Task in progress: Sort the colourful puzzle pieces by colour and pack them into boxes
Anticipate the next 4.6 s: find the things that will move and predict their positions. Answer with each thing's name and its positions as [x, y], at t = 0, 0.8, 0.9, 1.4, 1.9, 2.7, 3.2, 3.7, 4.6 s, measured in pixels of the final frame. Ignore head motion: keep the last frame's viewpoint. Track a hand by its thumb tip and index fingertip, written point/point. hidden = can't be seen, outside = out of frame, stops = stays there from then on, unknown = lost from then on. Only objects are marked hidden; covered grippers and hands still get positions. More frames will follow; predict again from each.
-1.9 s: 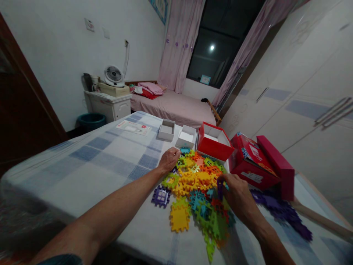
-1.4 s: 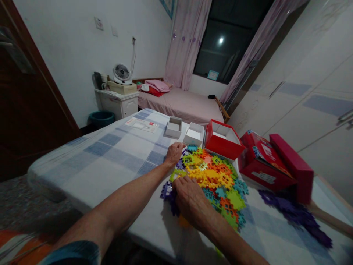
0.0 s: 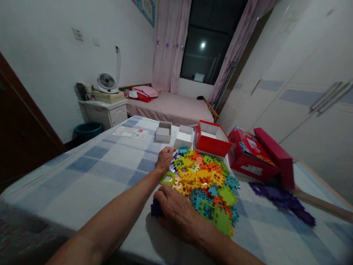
purple puzzle piece: [172, 168] [172, 168] [172, 168] [172, 168] [172, 168] [172, 168] [172, 168] [169, 172] [179, 160]
left hand: [172, 149]/[176, 152] [175, 151]/[176, 153] [178, 153]/[179, 154] [185, 162]/[187, 159] [179, 161]/[180, 159] [171, 157]/[173, 159] [168, 156]/[173, 157] [165, 152]/[170, 150] [171, 155]/[174, 148]
right hand: [163, 212]/[156, 202] [275, 197]/[282, 192] [275, 196]/[282, 192] [266, 191]/[265, 184] [213, 166]/[212, 161] [214, 169]/[211, 164] [181, 175]/[179, 170] [169, 177]/[166, 171] [185, 160]/[184, 160]

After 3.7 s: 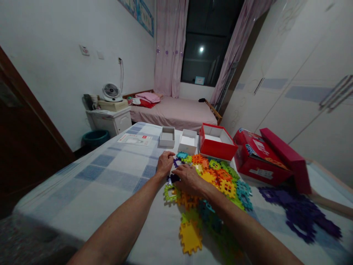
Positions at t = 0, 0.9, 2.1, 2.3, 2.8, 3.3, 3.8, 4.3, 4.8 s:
purple puzzle piece: [175, 177] [184, 165] [297, 197] hidden hidden hidden hidden hidden hidden
yellow square puzzle piece: hidden hidden [211, 176] [211, 176] [211, 176] [211, 176] [193, 168] stops
lime green square puzzle piece: [238, 203] [238, 203] [238, 203] [238, 203] [236, 207] [225, 203] stops
left hand: [170, 157]/[175, 155] [176, 160]/[179, 153] [178, 158]/[180, 157] [187, 163]/[189, 161] [197, 178]/[202, 174] [189, 158]/[190, 155] [182, 156]/[183, 151] [183, 159]/[184, 157] [185, 162]/[185, 160]
right hand: [175, 183]/[172, 176] [190, 165]/[189, 165] [292, 194]/[290, 187] [265, 189]/[261, 183] [237, 193]/[232, 184] [225, 188]/[221, 180] [200, 175]/[196, 163] [232, 177]/[230, 170] [232, 177]/[230, 170]

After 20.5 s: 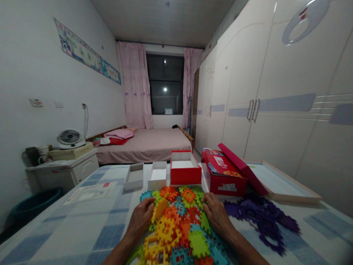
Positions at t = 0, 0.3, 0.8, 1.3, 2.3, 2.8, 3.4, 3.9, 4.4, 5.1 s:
lime green square puzzle piece: [199, 242] [199, 242] [199, 242] [199, 242] [199, 242] [199, 242] [199, 242] [199, 242] [199, 242] [203, 222]
right hand: [206, 203]/[203, 205] [206, 203]/[203, 205] [206, 202]/[203, 206] [206, 204]/[203, 206] [206, 203]/[203, 206] [206, 203]/[203, 206] [206, 203]/[203, 206] [208, 201]/[205, 199] [197, 256]/[192, 234] [193, 231]/[192, 217]

